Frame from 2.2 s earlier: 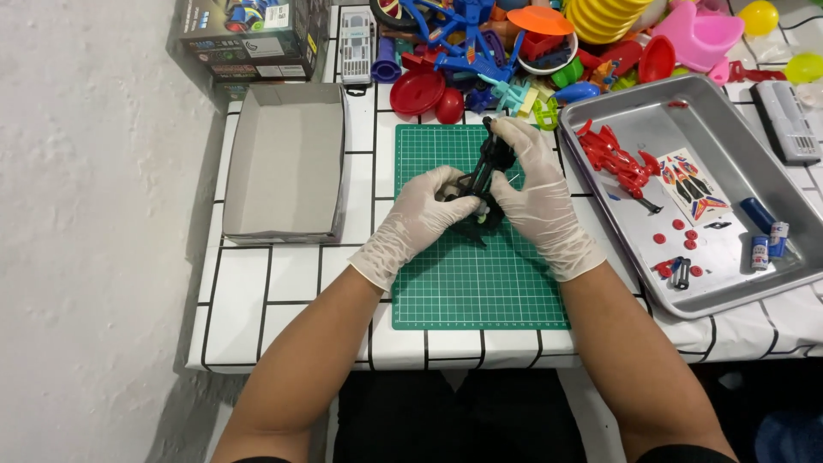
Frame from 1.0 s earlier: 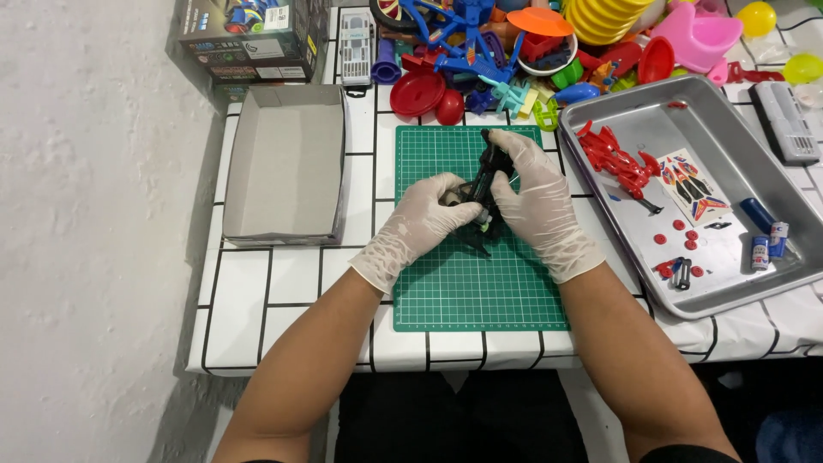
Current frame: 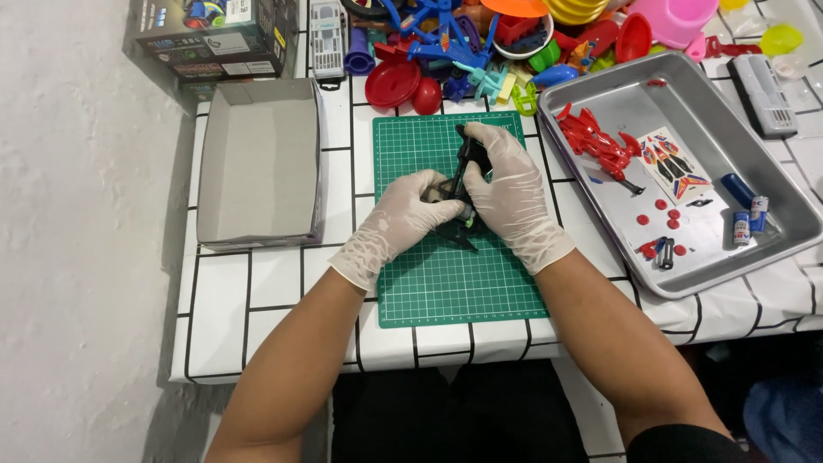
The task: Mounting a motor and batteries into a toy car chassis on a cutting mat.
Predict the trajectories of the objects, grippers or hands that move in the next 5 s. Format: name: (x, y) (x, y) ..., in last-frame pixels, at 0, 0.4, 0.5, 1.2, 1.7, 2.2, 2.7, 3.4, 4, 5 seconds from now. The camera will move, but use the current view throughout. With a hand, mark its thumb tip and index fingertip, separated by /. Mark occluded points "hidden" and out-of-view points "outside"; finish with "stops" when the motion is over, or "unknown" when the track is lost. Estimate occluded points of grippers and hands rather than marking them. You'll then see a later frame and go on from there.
black toy car chassis: (463, 186) (464, 184) (464, 182) (459, 176) (462, 174) (459, 169) (454, 165) (452, 167) (456, 165) (459, 164)
blue and white AA battery: (741, 229) (741, 229) (741, 229) (743, 225) (739, 202) (498, 148) (468, 152) (448, 162) (448, 157) (452, 155)
left hand: (459, 209)/(452, 195) (460, 207)/(454, 193) (459, 207)/(452, 193) (455, 192)/(451, 186) (457, 193)/(452, 188) (453, 182)/(452, 177) (437, 166)/(447, 170) (446, 180)/(452, 159) (445, 180)/(453, 159) (455, 168)/(459, 162)
right hand: (475, 165)/(466, 126) (505, 139)/(500, 116) (529, 125)/(525, 116) (727, 231)/(755, 253) (732, 210)/(753, 217) (512, 150)/(506, 134) (469, 172)/(473, 150) (455, 184)/(456, 166) (459, 175)/(476, 151) (456, 175)/(476, 154)

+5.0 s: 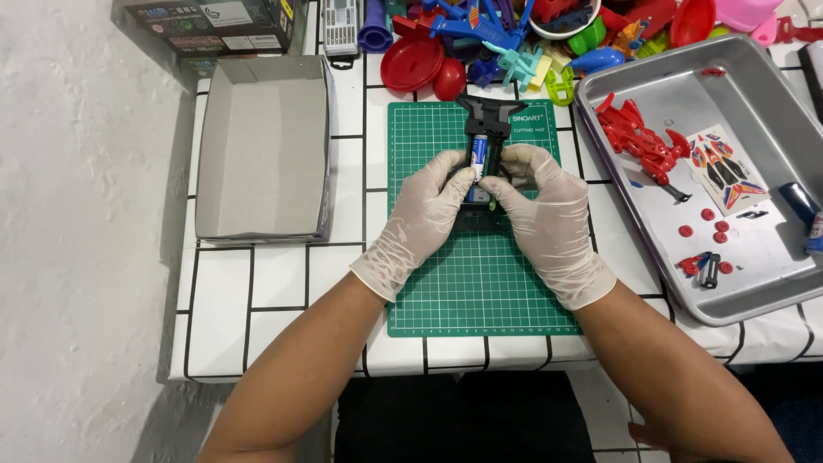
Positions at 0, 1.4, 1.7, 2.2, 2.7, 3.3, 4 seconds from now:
black toy car chassis: (484, 162) (476, 165) (483, 170) (479, 168) (466, 160) (469, 164) (463, 157)
blue and white AA battery: (478, 157) (468, 158) (475, 164) (471, 162) (457, 153) (461, 156) (454, 149)
blue and white AA battery: (817, 233) (817, 233) (817, 233) (702, 183) (479, 146) (469, 161) (532, 120)
left hand: (478, 167)/(483, 159) (469, 171)/(472, 153) (477, 180)/(480, 149) (473, 176)/(479, 150) (465, 164)/(465, 139) (469, 168)/(469, 144) (460, 161)/(456, 138)
right hand: (479, 174)/(503, 152) (656, 175)/(661, 156) (785, 227)/(822, 225) (678, 175)/(688, 156) (484, 140)/(508, 106) (465, 157)/(481, 136) (548, 128)/(535, 111)

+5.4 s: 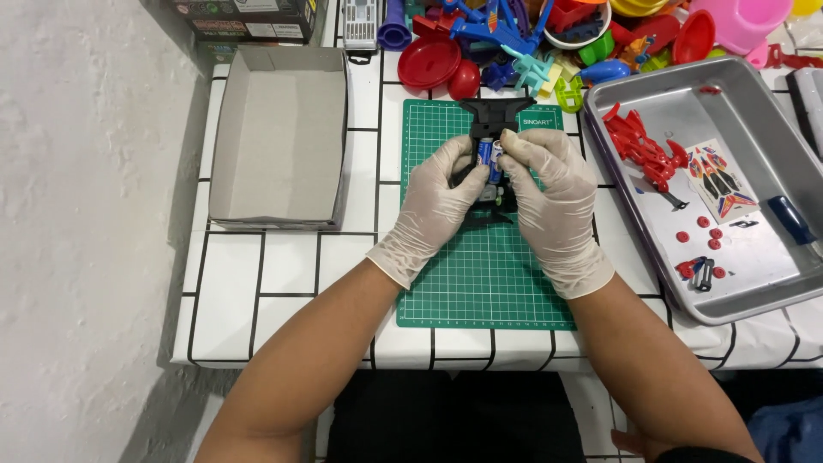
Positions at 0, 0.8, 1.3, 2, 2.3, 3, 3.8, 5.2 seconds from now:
black toy car chassis: (491, 159) (493, 166) (498, 179) (496, 186) (497, 187) (500, 188) (502, 176) (460, 150)
blue and white AA battery: (485, 156) (486, 163) (493, 173) (493, 178) (493, 181) (495, 183) (495, 176) (451, 143)
blue and white AA battery: (496, 159) (502, 162) (507, 175) (506, 181) (508, 182) (509, 184) (512, 174) (464, 142)
left hand: (497, 169)/(498, 144) (514, 180)/(503, 146) (525, 183)/(513, 162) (521, 189)/(512, 175) (521, 192)/(512, 179) (520, 193)/(516, 179) (521, 182)/(514, 159) (482, 145)/(474, 130)
right hand: (497, 155)/(503, 135) (496, 162)/(506, 148) (512, 152)/(521, 135) (502, 158)/(524, 150) (499, 161)/(519, 147) (505, 164)/(518, 148) (505, 180)/(517, 148) (499, 171)/(498, 172)

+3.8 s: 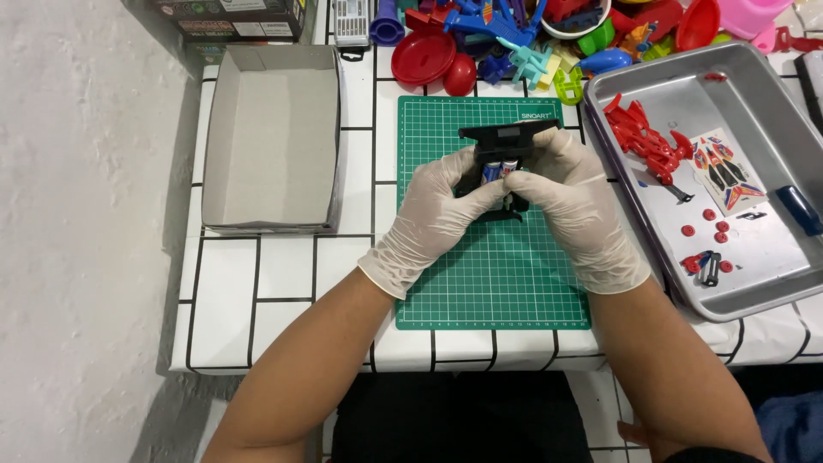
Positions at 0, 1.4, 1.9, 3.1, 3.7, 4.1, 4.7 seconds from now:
black toy car chassis: (499, 174) (456, 147) (457, 145) (481, 160) (488, 165) (488, 164) (468, 157)
blue and white AA battery: (491, 174) (445, 140) (445, 137) (474, 156) (479, 166) (480, 168) (460, 150)
blue and white AA battery: (508, 172) (461, 139) (461, 137) (489, 158) (495, 167) (496, 168) (475, 150)
left hand: (518, 180)/(511, 156) (478, 142)/(469, 127) (484, 139)/(472, 125) (503, 167)/(499, 133) (507, 174)/(505, 143) (504, 174)/(499, 144) (494, 158)/(482, 137)
right hand: (502, 177)/(513, 144) (495, 168)/(495, 169) (499, 167)/(493, 174) (506, 159)/(524, 134) (517, 156)/(551, 129) (507, 160)/(547, 123) (569, 138)/(578, 122)

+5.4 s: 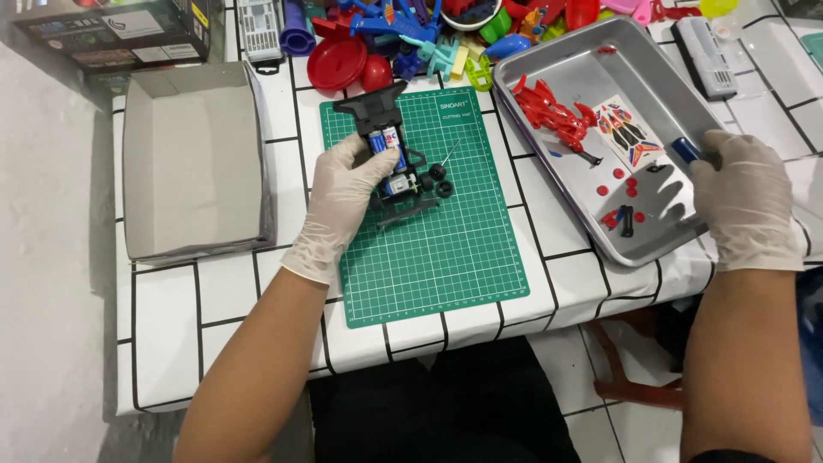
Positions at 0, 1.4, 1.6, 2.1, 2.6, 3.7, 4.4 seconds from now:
black toy car chassis: (388, 156) (418, 174) (419, 174) (417, 176) (418, 177) (411, 167) (411, 174)
blue and white AA battery: (379, 147) (411, 174) (412, 174) (412, 174) (412, 176) (404, 168) (402, 170)
blue and white AA battery: (395, 148) (424, 173) (425, 173) (424, 173) (425, 175) (420, 165) (417, 169)
blue-handled screwdriver: (691, 154) (457, 172) (461, 167) (452, 178) (455, 167) (479, 188) (554, 127)
left hand: (396, 151)/(397, 136) (424, 181)/(429, 159) (425, 182)/(430, 164) (435, 184)/(429, 163) (433, 184)/(429, 163) (424, 175)/(422, 145) (419, 170)/(419, 144)
right hand: (698, 166)/(705, 137) (480, 177)/(493, 164) (484, 176)/(499, 158) (455, 182)/(466, 178) (461, 169)/(474, 159) (489, 191)/(506, 186) (568, 133)/(590, 117)

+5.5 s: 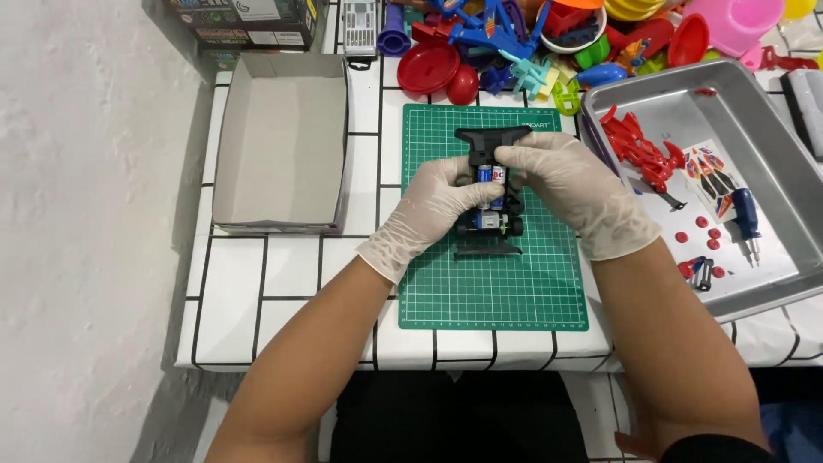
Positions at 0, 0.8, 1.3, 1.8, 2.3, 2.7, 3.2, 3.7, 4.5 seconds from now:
black toy car chassis: (490, 190) (503, 196) (502, 193) (479, 168) (480, 173) (478, 170) (482, 173) (474, 161) (455, 154)
blue and white AA battery: (485, 184) (496, 191) (495, 188) (472, 160) (476, 168) (472, 168) (483, 167) (534, 138) hidden
blue and white AA battery: (498, 185) (511, 193) (509, 192) (486, 158) (487, 167) (505, 155) hidden hidden hidden
left hand: (512, 190)/(505, 175) (527, 194)/(517, 184) (531, 190)/(520, 179) (497, 151)/(488, 151) (485, 152)/(489, 147) (475, 151)/(478, 147) (486, 159)/(483, 156) (465, 143)/(467, 142) (450, 122)/(457, 134)
right hand: (492, 159)/(502, 159) (497, 166)/(475, 159) (500, 161)/(480, 142) (480, 173)/(491, 140) (486, 176)/(493, 149) (507, 148)/(521, 126) (471, 182)/(492, 166) (536, 151)/(544, 146) (483, 184)/(480, 166)

